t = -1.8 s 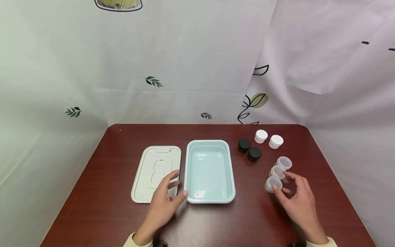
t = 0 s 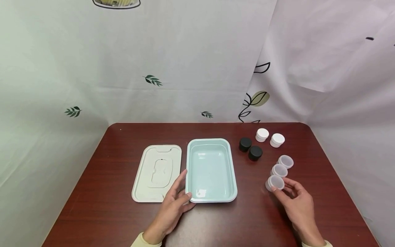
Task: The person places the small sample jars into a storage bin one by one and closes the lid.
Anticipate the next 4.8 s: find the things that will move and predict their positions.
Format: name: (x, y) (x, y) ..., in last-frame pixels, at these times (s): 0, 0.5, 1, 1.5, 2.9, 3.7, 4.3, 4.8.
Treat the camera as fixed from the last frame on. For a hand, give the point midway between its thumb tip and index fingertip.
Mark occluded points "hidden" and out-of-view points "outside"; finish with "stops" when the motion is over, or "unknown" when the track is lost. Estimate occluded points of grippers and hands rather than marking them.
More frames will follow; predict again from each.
small clear jar: (275, 183) (269, 170) (237, 152) (206, 150) (198, 155) stops
right hand: (276, 185) (272, 171) (238, 152) (204, 150) (197, 156) (200, 148) (259, 149) (294, 169)

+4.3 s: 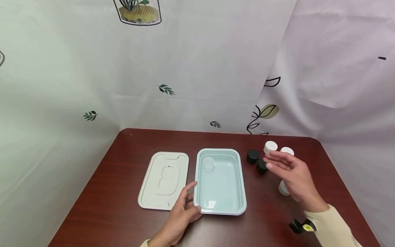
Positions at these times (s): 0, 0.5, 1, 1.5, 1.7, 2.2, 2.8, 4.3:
small clear jar: (284, 188) (284, 188) (284, 188) (287, 188) (287, 187) (288, 187) (279, 171) (210, 170)
right hand: (268, 160) (303, 183) (295, 187) (290, 187) (290, 187) (290, 186) (281, 171) (208, 169)

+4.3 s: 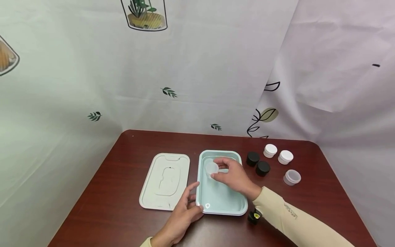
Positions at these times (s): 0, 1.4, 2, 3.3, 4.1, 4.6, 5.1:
small clear jar: (292, 178) (292, 178) (292, 178) (292, 178) (291, 178) (289, 172) (271, 165)
right hand: (210, 169) (207, 177) (215, 164) (295, 171) (293, 178) (292, 171) (272, 163)

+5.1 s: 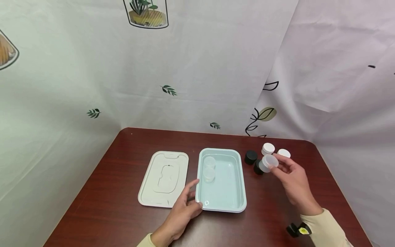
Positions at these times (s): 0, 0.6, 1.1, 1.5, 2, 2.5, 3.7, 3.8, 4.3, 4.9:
small clear jar: (269, 163) (231, 167) (218, 173) (211, 181) (209, 184) (208, 186) stops
right hand: (270, 162) (230, 167) (216, 173) (208, 181) (205, 187) (205, 189) (224, 165) (231, 161) (267, 148) (288, 148)

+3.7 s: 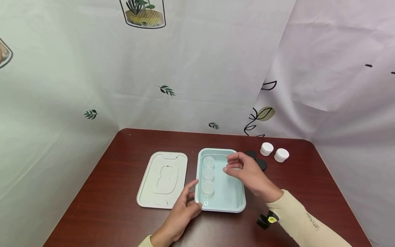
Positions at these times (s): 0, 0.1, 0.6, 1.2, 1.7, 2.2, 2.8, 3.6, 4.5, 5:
small white jar: (281, 155) (281, 155) (281, 155) (281, 155) (281, 156) (281, 156) (282, 149) (255, 153) (223, 187) (217, 195)
right hand: (223, 165) (230, 161) (266, 147) (287, 148) (283, 152) (282, 154) (282, 147) (255, 153) (221, 188) (214, 198)

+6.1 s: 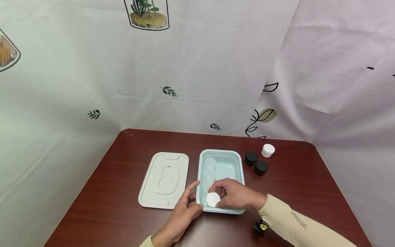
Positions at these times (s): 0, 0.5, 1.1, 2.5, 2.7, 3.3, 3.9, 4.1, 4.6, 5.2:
small white jar: (268, 150) (268, 150) (268, 150) (268, 150) (268, 150) (268, 150) (269, 149) (269, 150) (270, 146) (252, 145)
right hand: (211, 204) (207, 206) (209, 202) (257, 138) (268, 136) (275, 144) (270, 148) (269, 148) (269, 145) (251, 143)

